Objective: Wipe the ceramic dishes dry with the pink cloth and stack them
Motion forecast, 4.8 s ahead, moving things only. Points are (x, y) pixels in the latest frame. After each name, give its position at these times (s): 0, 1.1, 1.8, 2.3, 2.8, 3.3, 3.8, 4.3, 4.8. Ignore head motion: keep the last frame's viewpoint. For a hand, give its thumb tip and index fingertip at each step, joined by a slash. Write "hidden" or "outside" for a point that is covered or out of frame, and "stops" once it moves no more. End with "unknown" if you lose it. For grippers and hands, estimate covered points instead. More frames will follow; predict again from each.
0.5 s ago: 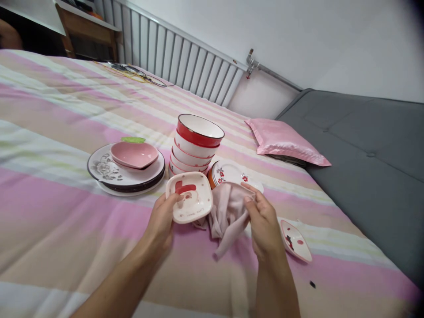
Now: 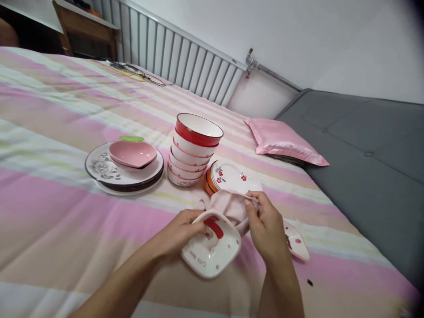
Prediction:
square white dish with red-scarf bear: (211, 244) (197, 229) (195, 236) (196, 227) (195, 213) (193, 204) (189, 198) (203, 213) (202, 214)
pale pink cloth: (229, 208) (211, 230) (209, 237) (209, 236) (205, 225) (201, 226) (195, 230) (222, 230) (219, 227)
left hand: (208, 232)/(215, 230) (201, 221)/(211, 212) (200, 225)/(205, 222) (199, 217)/(202, 217) (196, 207)/(202, 200) (190, 201)/(194, 197) (183, 196)/(184, 183) (203, 203)/(209, 196) (198, 206)/(200, 213)
right hand: (247, 201)/(243, 199) (216, 207)/(218, 200) (209, 206)/(203, 205) (211, 204)/(211, 210) (217, 198)/(213, 201) (215, 197)/(210, 196) (202, 201)/(194, 204) (224, 199)/(220, 201) (221, 197)/(216, 198)

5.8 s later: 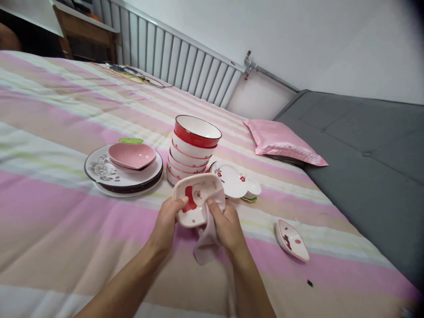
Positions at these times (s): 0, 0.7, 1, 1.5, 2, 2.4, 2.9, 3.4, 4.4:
square white dish with red-scarf bear: (197, 200) (202, 219) (201, 213) (192, 201) (203, 205) (202, 219) (202, 225) (200, 225) (194, 209)
pale pink cloth: (209, 230) (222, 228) (220, 224) (205, 232) (219, 224) (223, 227) (222, 229) (216, 234) (210, 221)
left hand: (188, 196)/(192, 204) (208, 204)/(213, 217) (200, 195)/(210, 204) (181, 186)/(189, 183) (192, 191)/(204, 192) (208, 212)/(213, 211) (202, 212)/(210, 214) (201, 214)/(206, 217) (190, 201)/(197, 199)
right hand: (210, 199)/(207, 215) (220, 203)/(217, 203) (218, 199)/(214, 206) (205, 202)/(208, 225) (219, 198)/(219, 212) (220, 202)/(220, 208) (216, 205)/(226, 195) (214, 206)/(208, 203) (210, 202)/(205, 194)

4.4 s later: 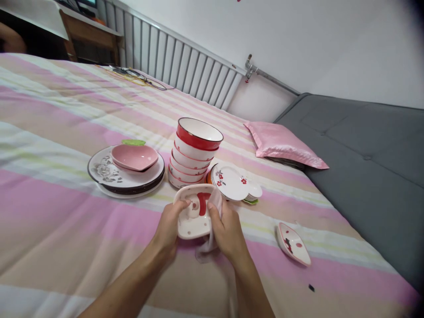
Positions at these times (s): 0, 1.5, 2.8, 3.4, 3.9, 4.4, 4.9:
pale pink cloth: (212, 223) (207, 204) (206, 201) (205, 211) (215, 221) (228, 216) (211, 217)
left hand: (192, 202)/(198, 200) (196, 196)/(205, 193) (192, 193)/(201, 191) (189, 191)/(204, 194) unknown
right hand: (212, 204)/(207, 196) (206, 213)/(195, 200) (203, 219)/(192, 199) (196, 229)/(177, 218) (218, 229)/(204, 232) (242, 196)/(234, 186) (219, 203)/(215, 184)

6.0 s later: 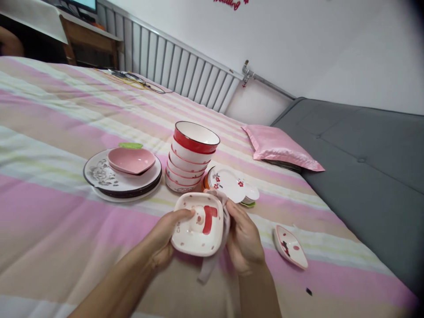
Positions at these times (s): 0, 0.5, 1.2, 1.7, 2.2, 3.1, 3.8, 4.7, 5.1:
square white dish with red-scarf bear: (198, 224) (203, 265) (206, 214) (201, 209) (199, 206) (208, 224) (211, 254) (204, 215) (204, 213)
pale pink cloth: (221, 234) (201, 222) (213, 250) (217, 238) (226, 216) (212, 263) (208, 208) (207, 251) (208, 235)
left hand: (198, 215)/(202, 211) (208, 237)/(210, 226) (209, 217)/(211, 209) (204, 218)/(206, 208) (198, 216)/(205, 208) (209, 225)/(212, 211) (209, 243)/(213, 238) unknown
right hand: (226, 200)/(214, 191) (211, 218)/(194, 209) (226, 203)/(231, 184) (225, 200)/(225, 187) (241, 196)/(236, 187) (232, 199)/(221, 188) (214, 207)/(200, 206) (226, 198)/(226, 187) (234, 199)/(217, 193)

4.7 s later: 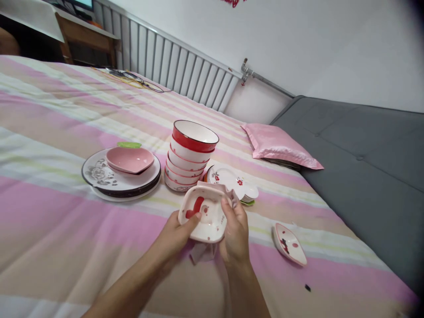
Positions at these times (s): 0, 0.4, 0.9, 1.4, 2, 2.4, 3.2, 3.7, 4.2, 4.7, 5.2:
square white dish with red-scarf bear: (203, 214) (203, 212) (192, 212) (190, 212) (196, 209) (197, 213) (191, 211) (205, 209) (196, 205) (196, 214) (195, 214)
pale pink cloth: (206, 249) (207, 233) (196, 202) (192, 205) (209, 233) (205, 236) (199, 212) (208, 237) (203, 232) (204, 237) (200, 202)
right hand: (225, 196)/(224, 186) (233, 197)/(216, 191) (201, 218)/(190, 195) (191, 225)/(179, 201) (227, 199)/(212, 188) (215, 207)/(205, 190) (208, 220)/(191, 197) (220, 201)/(214, 191) (224, 202)/(209, 187) (216, 212)/(200, 194) (207, 216)/(201, 191)

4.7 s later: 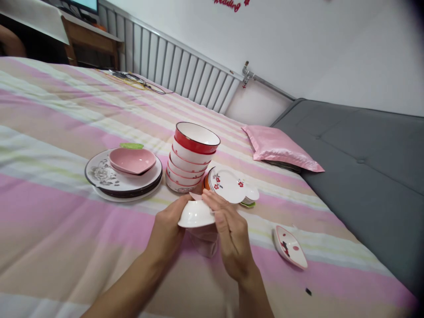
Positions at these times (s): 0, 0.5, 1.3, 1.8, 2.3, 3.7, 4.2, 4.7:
square white dish with red-scarf bear: (198, 215) (196, 215) (199, 217) (195, 215) (194, 218) (205, 206) (199, 218) (185, 202)
pale pink cloth: (206, 238) (202, 204) (209, 236) (200, 208) (202, 208) (209, 240) (213, 194) (204, 238)
left hand: (187, 216)/(198, 201) (188, 216)/(197, 206) (186, 214)/(194, 199) (186, 214)/(193, 201) (188, 215)/(192, 199) (203, 205)/(210, 206) (192, 200)/(198, 201) (172, 193)/(176, 191)
right hand: (218, 213)/(202, 195) (209, 217)/(203, 192) (215, 203)/(206, 198) (205, 212)/(199, 194) (183, 230)/(175, 210) (224, 199)/(221, 188) (220, 203)/(214, 186) (209, 204)/(206, 184)

